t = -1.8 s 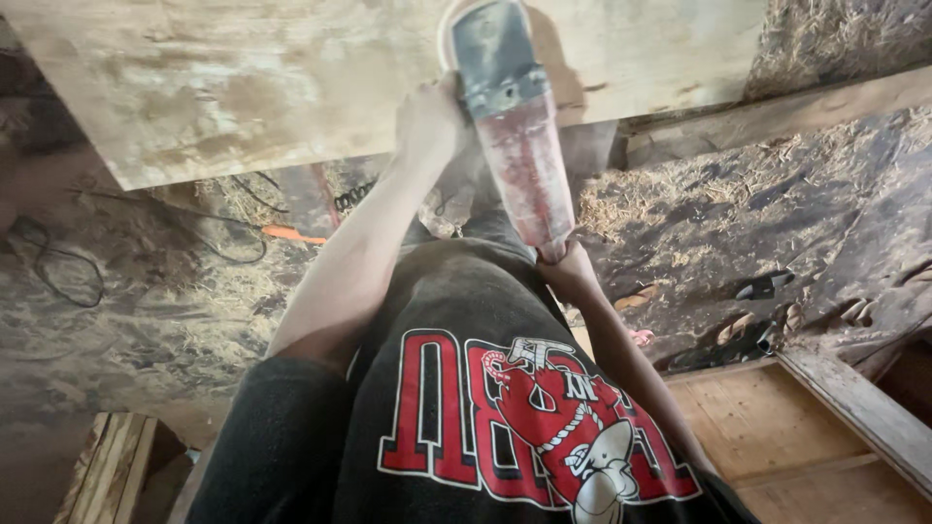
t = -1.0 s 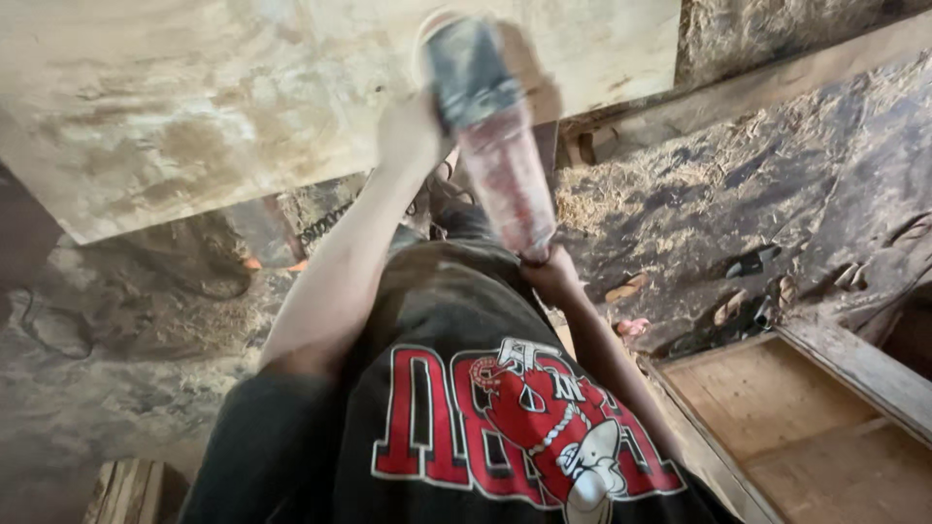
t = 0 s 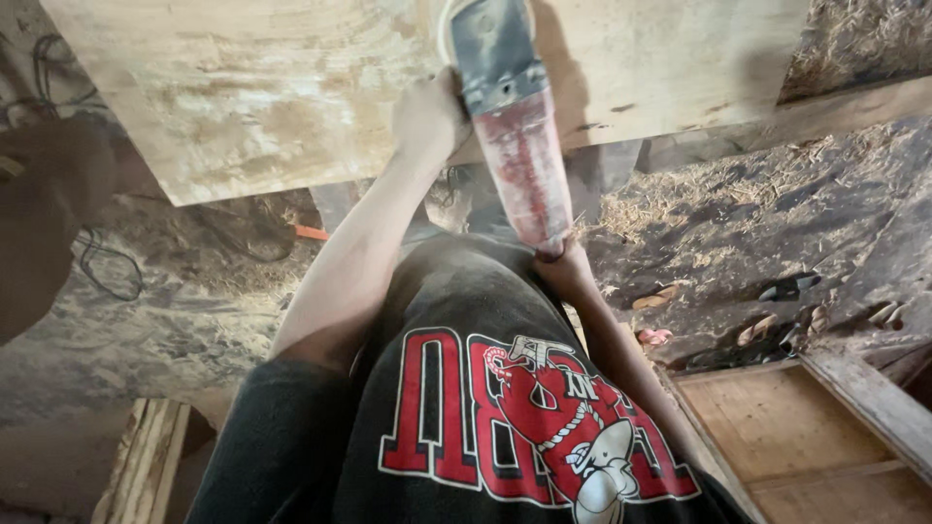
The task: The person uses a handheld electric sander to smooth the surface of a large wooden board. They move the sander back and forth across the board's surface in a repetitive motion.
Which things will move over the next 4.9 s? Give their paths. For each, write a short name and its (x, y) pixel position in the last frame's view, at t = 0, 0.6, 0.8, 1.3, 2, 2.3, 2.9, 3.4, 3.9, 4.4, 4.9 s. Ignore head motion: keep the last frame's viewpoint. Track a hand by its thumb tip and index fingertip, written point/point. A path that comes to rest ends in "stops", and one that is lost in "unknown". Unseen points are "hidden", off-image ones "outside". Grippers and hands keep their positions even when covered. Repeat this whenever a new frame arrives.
red and grey electric disc sander: (515, 127) (487, 152) (528, 160) (548, 138) (585, 129) (589, 97) (401, 34) (338, 23) (505, 17) (581, 17) (360, 14)
left hand: (458, 92)/(453, 84) (441, 128)/(435, 121) (475, 135)/(472, 122) (492, 102)/(491, 93) (534, 89)/(531, 79) (537, 50)/(531, 45) (328, 11)/(324, 4) (271, 1)/(267, 7) outside outside outside
right hand: (537, 258)/(547, 248) (535, 274)/(540, 267) (545, 278)/(554, 273) (552, 268)/(554, 269) (567, 260)/(569, 267) (562, 236)/(563, 244) (476, 186)/(487, 175) (442, 171)/(460, 149) (525, 173)/(530, 186) (551, 174)/(551, 164) (452, 162)/(464, 163)

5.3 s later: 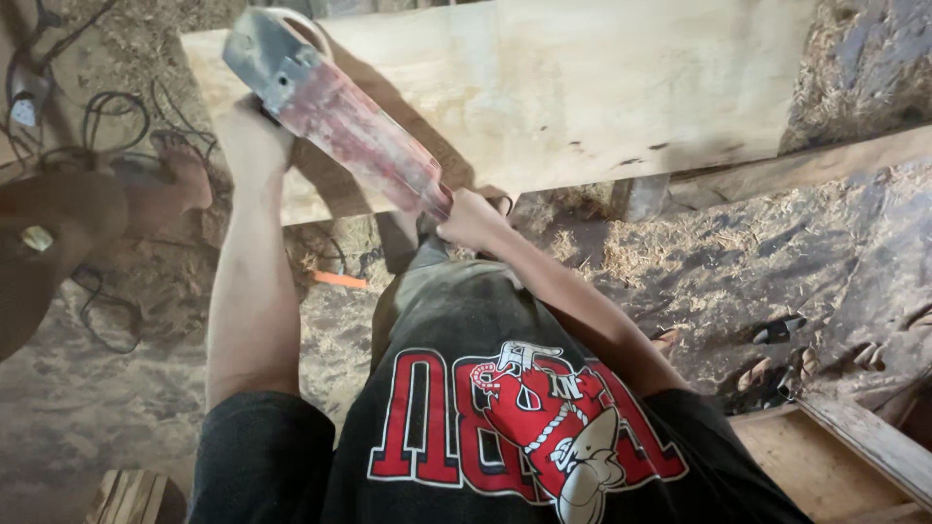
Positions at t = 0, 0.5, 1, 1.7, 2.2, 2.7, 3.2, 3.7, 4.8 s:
red and grey electric disc sander: (338, 116) (558, 121) (603, 116) (463, 100) (528, 97) (520, 84) (503, 83) (523, 93) (464, 83)
left hand: (300, 102)/(280, 102) (511, 71)/(508, 75) (553, 59)/(552, 53) (426, 72)/(410, 62) (475, 56)/(472, 51) (464, 44)/(463, 39) (447, 45)/(439, 32) (472, 59)/(466, 54) (398, 46)/(394, 31)
right hand: (448, 227)/(461, 224) (569, 246)/(575, 244) (580, 240)/(580, 235) (515, 233)/(524, 230) (534, 215)/(547, 233) (535, 214)/(543, 232) (523, 218)/(536, 223) (541, 223)/(553, 234) (500, 204)/(508, 206)

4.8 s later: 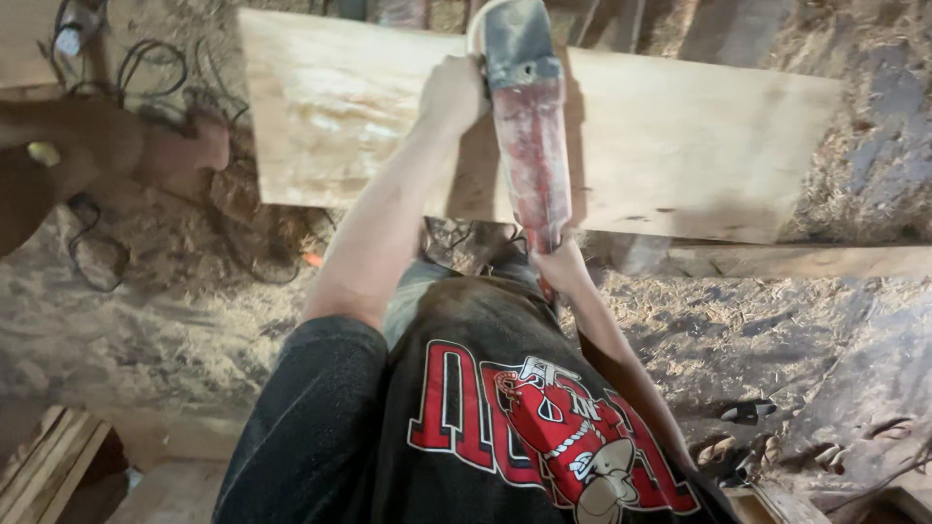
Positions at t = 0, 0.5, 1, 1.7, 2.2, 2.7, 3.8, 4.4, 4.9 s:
red and grey electric disc sander: (529, 128) (405, 100) (424, 117) (627, 203) (530, 179) (429, 191) (573, 240) (497, 189) (491, 216)
left hand: (479, 81)/(479, 67) (346, 77)/(349, 69) (385, 95)/(371, 90) (596, 145)/(594, 141) (495, 141)/(491, 127) (402, 174)/(383, 166) (534, 205)/(527, 193) (459, 163)/(457, 154) (454, 187)/(453, 181)
right hand: (531, 244)/(537, 248) (467, 228)/(473, 230) (481, 245)/(492, 239) (588, 306)/(591, 303) (539, 293)/(545, 288) (490, 302)/(503, 289) (557, 340)/(563, 346) (519, 310)/(525, 307) (516, 330)/(527, 334)

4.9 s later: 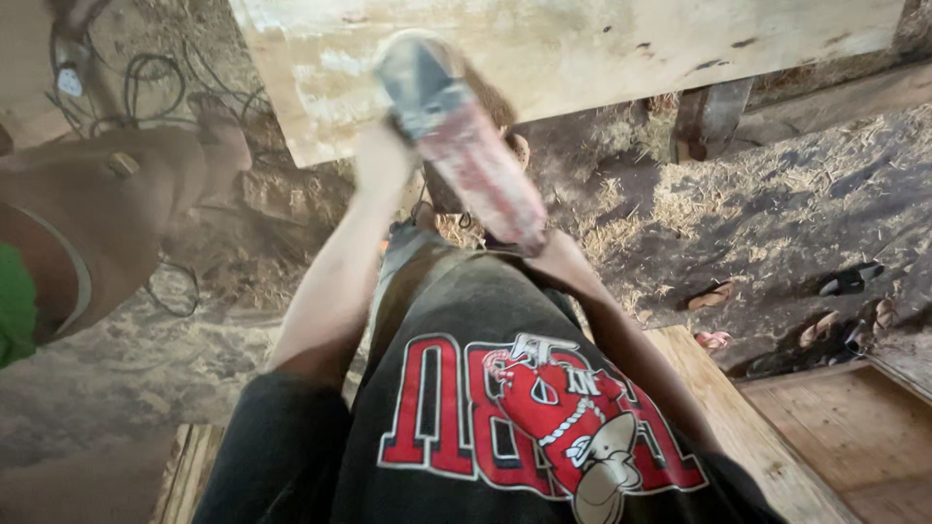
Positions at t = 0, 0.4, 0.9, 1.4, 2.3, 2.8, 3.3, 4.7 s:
red and grey electric disc sander: (460, 146) (515, 135) (486, 148) (599, 124) (409, 152) (448, 188) (504, 181) (527, 149)
left hand: (408, 126)/(406, 119) (460, 108)/(456, 94) (439, 138)/(437, 133) (549, 93)/(543, 77) (367, 145)/(354, 141) (413, 173)/(396, 168) (474, 162)/(459, 158) (476, 126)/(467, 114)
right hand: (521, 259)/(536, 260) (546, 257)/(558, 252) (545, 263)/(560, 253) (592, 246)/(597, 245) (506, 250)/(519, 187) (531, 276)/(533, 250) (557, 289)/(563, 279) (548, 265)/(562, 253)

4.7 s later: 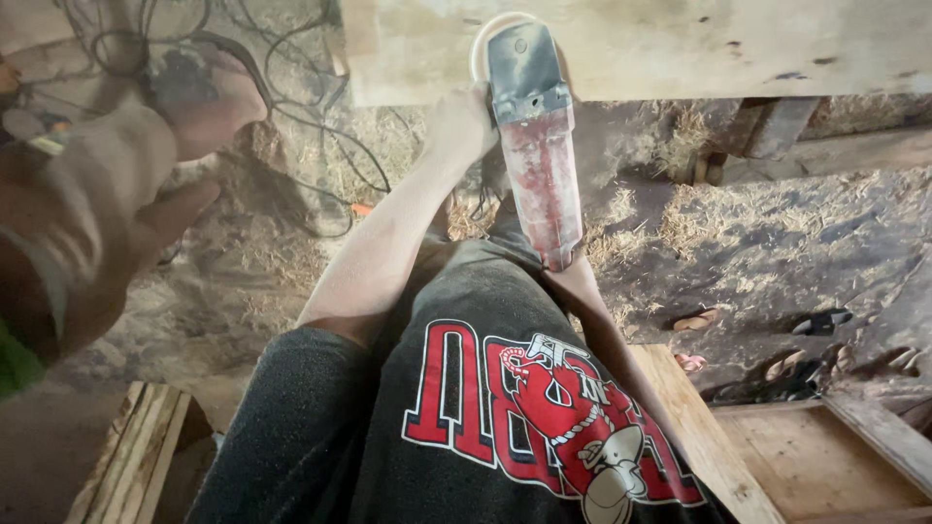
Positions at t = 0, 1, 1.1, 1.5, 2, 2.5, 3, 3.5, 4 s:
red and grey electric disc sander: (536, 146) (412, 154) (419, 166) (483, 169) (556, 157) (616, 141) (553, 120) (471, 113) (470, 138)
left hand: (489, 112)/(482, 98) (378, 144)/(360, 135) (386, 149)/(367, 140) (450, 145)/(439, 134) (518, 119)/(517, 112) (578, 70)/(576, 76) (504, 79)/(504, 77) (415, 91)/(411, 74) (426, 121)/(416, 112)
right hand: (536, 266)/(551, 256) (490, 262)/(505, 242) (495, 267)/(509, 250) (520, 287)/(530, 274) (546, 278)/(553, 279) (526, 211)/(536, 212) (540, 232)/(549, 231) (518, 238)/(524, 223) (526, 255)/(538, 242)

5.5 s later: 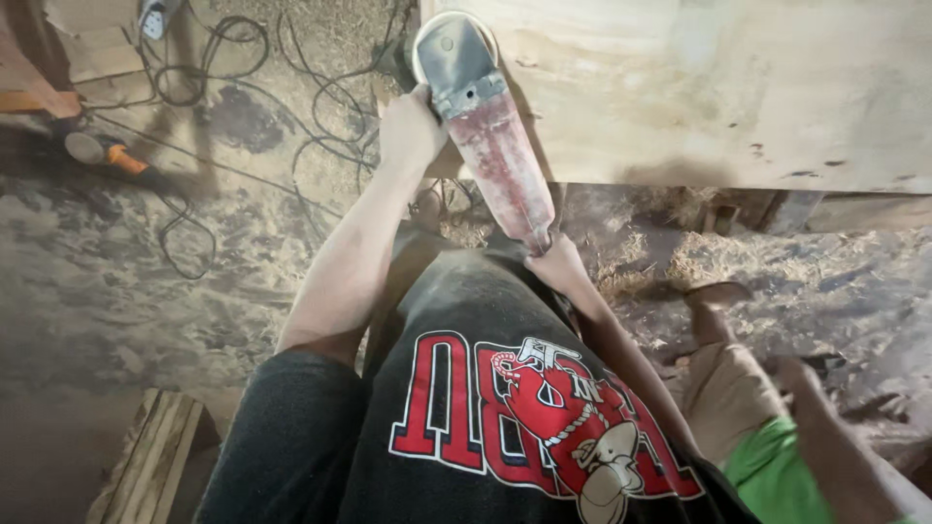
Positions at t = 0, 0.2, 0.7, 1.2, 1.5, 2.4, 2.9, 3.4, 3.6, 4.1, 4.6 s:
red and grey electric disc sander: (486, 134) (505, 131) (516, 140) (473, 131) (524, 157) (640, 139) (482, 102) (518, 117) (586, 126) (594, 129) (457, 121)
left hand: (443, 106)/(434, 95) (456, 103)/(451, 97) (467, 112)/(461, 98) (443, 106)/(426, 101) (495, 130)/(479, 121) (594, 87)/(597, 75) (424, 75)/(425, 61) (471, 79)/(471, 67) (543, 88)/(544, 73) (546, 90)/(549, 72) (422, 98)/(406, 90)
right hand: (532, 254)/(539, 245) (536, 252)/(544, 243) (543, 262)/(547, 256) (524, 255)/(528, 245) (548, 277)/(555, 274) (596, 261)/(597, 259) (516, 234)/(521, 229) (536, 247)/(542, 243) (565, 248)/(571, 260) (570, 255)/(574, 254) (516, 244)/(528, 235)

